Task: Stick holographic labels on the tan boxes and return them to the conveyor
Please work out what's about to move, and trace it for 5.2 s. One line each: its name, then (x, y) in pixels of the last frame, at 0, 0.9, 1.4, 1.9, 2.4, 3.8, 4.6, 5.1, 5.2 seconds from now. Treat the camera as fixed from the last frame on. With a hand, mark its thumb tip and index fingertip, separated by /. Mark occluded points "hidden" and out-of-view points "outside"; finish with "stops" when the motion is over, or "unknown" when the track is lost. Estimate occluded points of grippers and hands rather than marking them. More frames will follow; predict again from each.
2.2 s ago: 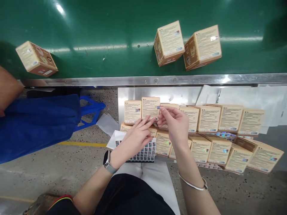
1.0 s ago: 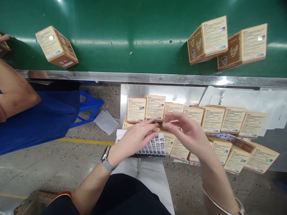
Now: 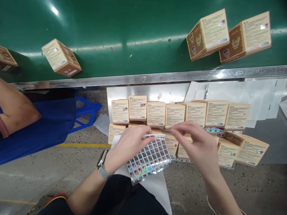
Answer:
holographic label sheet: (147, 158) (140, 153) (144, 152) (157, 158) (169, 159) (160, 156) (158, 156) (171, 162) (177, 169)
left hand: (155, 139)/(150, 141) (149, 142)/(145, 146) (152, 141)/(146, 145) (164, 148)/(159, 147) (173, 141)/(164, 148) (167, 145)/(160, 153) (165, 143)/(158, 150) (178, 143)/(173, 148) (181, 146)/(178, 146)
right hand: (171, 129)/(168, 130) (160, 112)/(160, 114) (168, 112)/(172, 111) (177, 144)/(169, 141) (184, 141)/(179, 144) (183, 115)/(185, 117) (179, 113)/(186, 116) (181, 142)/(176, 135) (188, 145)/(181, 139)

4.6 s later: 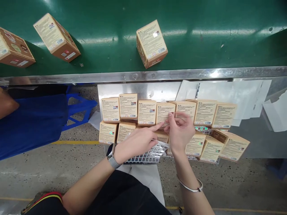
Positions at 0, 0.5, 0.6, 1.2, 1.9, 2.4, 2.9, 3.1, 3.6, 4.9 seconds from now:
holographic label sheet: (147, 153) (158, 160) (164, 166) (176, 155) (175, 150) (174, 150) (189, 158) (189, 152) (201, 154) (199, 148)
left hand: (155, 141)/(147, 148) (166, 142)/(162, 146) (169, 145)/(166, 144) (180, 139)/(173, 144) (181, 140)/(175, 145) (180, 139)/(173, 145) (192, 141)/(187, 143) (194, 141)/(188, 144) (205, 138)/(197, 141) (211, 137)/(206, 139)
right hand: (170, 112)/(176, 115) (169, 140)/(165, 134) (175, 143)/(170, 137) (198, 140)/(194, 141) (193, 112)/(192, 114) (194, 110)/(197, 109) (201, 140)/(189, 135) (205, 142)/(196, 137) (228, 125)/(225, 126) (218, 130)/(208, 124)

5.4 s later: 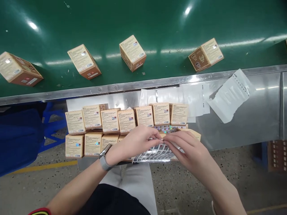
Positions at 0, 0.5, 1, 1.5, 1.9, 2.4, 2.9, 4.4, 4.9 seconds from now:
holographic label sheet: (153, 153) (180, 146) (171, 147) (170, 148) (169, 151) (64, 168) (90, 144) hidden (32, 173)
row of seven tan boxes: (126, 120) (126, 120) (126, 120) (126, 120) (126, 120) (126, 120) (127, 122) outside outside
left hand: (162, 141)/(160, 145) (181, 136)/(180, 139) (175, 135)/(173, 138) (176, 134)/(173, 139) (176, 137)/(175, 140) (40, 153)/(66, 149) (83, 130)/(83, 132) unknown
right hand: (168, 141)/(162, 141) (194, 112)/(191, 116) (187, 111)/(186, 114) (185, 111)/(184, 113) (184, 108)/(186, 108) (173, 118)/(176, 110) (166, 119)/(168, 113) (184, 11)/(193, 10) (198, 136)/(199, 129)

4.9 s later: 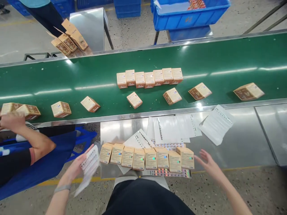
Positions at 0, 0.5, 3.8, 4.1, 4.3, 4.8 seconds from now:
holographic label sheet: (89, 167) (116, 169) (84, 191) (108, 180) (125, 172) (115, 158)
row of eight tan boxes: (145, 159) (145, 159) (120, 89) stops
white backing sheet: (136, 142) (136, 142) (129, 154) (130, 152) (132, 148) (132, 144)
left hand: (92, 155)/(97, 155) (111, 160)/(111, 159) (93, 161)/(95, 171) (110, 168)/(114, 164) (114, 161)/(118, 160) (105, 153)/(110, 149)
right hand: (193, 154)/(197, 149) (186, 164)/(187, 161) (142, 142)/(145, 139) (143, 141)/(145, 142) (144, 139)/(146, 139) (138, 149)/(141, 139)

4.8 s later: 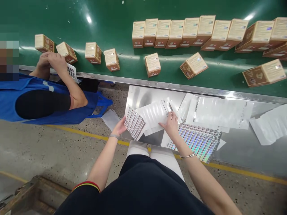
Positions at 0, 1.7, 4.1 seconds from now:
holographic label sheet: (134, 123) hidden (131, 135)
white backing sheet: (157, 115) (146, 145) (135, 118)
right hand: (159, 121)/(165, 113) (143, 132)/(147, 136) (146, 119)/(148, 118)

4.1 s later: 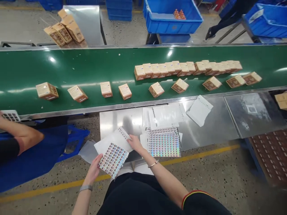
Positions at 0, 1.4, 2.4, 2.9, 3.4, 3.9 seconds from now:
holographic label sheet: (113, 160) (139, 121) (102, 174) (80, 178) (53, 184) (39, 92)
white backing sheet: (113, 141) (163, 114) (157, 116) (157, 116) (157, 116) hidden
left hand: (105, 155)/(103, 155) (138, 115)/(139, 116) (89, 177)/(93, 176) unknown
right hand: (124, 139)/(125, 137) (163, 112)/(164, 111) (179, 119)/(179, 115) unknown

